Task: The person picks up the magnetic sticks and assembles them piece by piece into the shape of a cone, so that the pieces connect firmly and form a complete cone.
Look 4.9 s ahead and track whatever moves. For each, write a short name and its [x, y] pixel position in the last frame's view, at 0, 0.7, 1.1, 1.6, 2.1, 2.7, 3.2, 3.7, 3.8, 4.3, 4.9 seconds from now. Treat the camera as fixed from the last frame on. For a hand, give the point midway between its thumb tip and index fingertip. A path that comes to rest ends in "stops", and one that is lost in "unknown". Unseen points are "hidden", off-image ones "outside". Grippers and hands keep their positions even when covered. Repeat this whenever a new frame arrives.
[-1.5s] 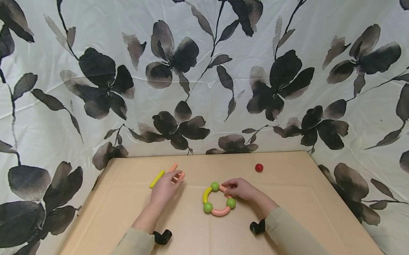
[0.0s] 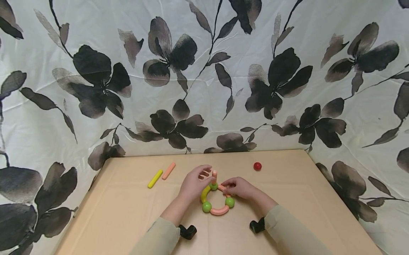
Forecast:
straight pink magnetic stick: [169, 171] [169, 171] [172, 167] [172, 168] [176, 167] [185, 169] [201, 181] [211, 188] [212, 189] [210, 191] [208, 190]
left hand: [211, 173] [173, 165] [172, 164] [171, 168] [177, 166] [188, 167] [200, 182] [210, 188] [211, 189] [208, 199] [208, 199]

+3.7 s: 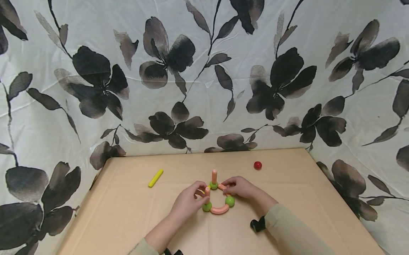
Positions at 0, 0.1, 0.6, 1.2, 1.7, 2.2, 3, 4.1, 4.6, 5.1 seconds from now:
ring of curved magnetic sticks and green balls: [218, 198] [218, 198] [218, 199] [217, 199] [212, 197] [209, 195] stops
straight pink magnetic stick: [208, 195] [208, 196] [208, 197] [206, 195] [200, 185] [199, 178] stops
straight yellow magnetic stick: [156, 178] [156, 178] [156, 178] [156, 178] [156, 178] [156, 178] [157, 174] [157, 176] [168, 180] [187, 186]
left hand: [207, 194] [208, 195] [205, 205] [205, 204] [198, 193] [197, 185] [161, 171] [157, 177] [167, 180] [186, 187]
right hand: [221, 190] [221, 191] [221, 191] [221, 191] [220, 197] stops

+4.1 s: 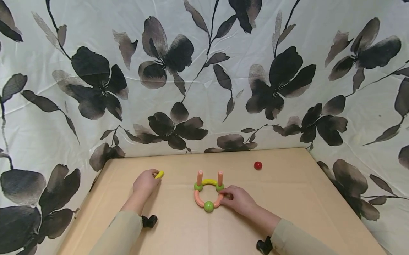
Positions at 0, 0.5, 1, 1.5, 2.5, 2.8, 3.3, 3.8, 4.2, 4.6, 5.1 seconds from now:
straight yellow magnetic stick: [157, 176] [167, 181] [186, 187] [206, 190] [209, 194] stops
left hand: [157, 177] [167, 181] [186, 188] [206, 189] [206, 194] [196, 195] [198, 198] stops
right hand: [218, 199] [218, 199] [217, 199] [218, 199] [217, 200] [217, 199] [217, 199] [227, 188] [247, 170] [256, 164] [256, 167]

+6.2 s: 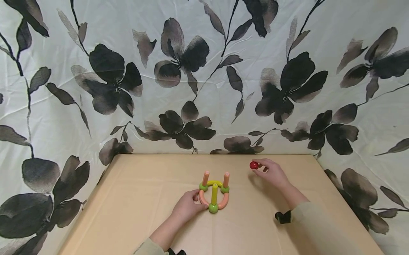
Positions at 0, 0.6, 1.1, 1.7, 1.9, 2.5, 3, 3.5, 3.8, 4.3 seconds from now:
red magnetic ball: [254, 166] [230, 169] [227, 171] [227, 170] [227, 170] [225, 169] [218, 170] stops
left hand: [204, 201] [203, 199] [203, 199] [200, 197] [198, 193] [206, 175] [211, 176] [213, 176] [211, 176] [214, 189]
right hand: [252, 167] [229, 172] [225, 174] [226, 173] [226, 173] [224, 171] [217, 172] stops

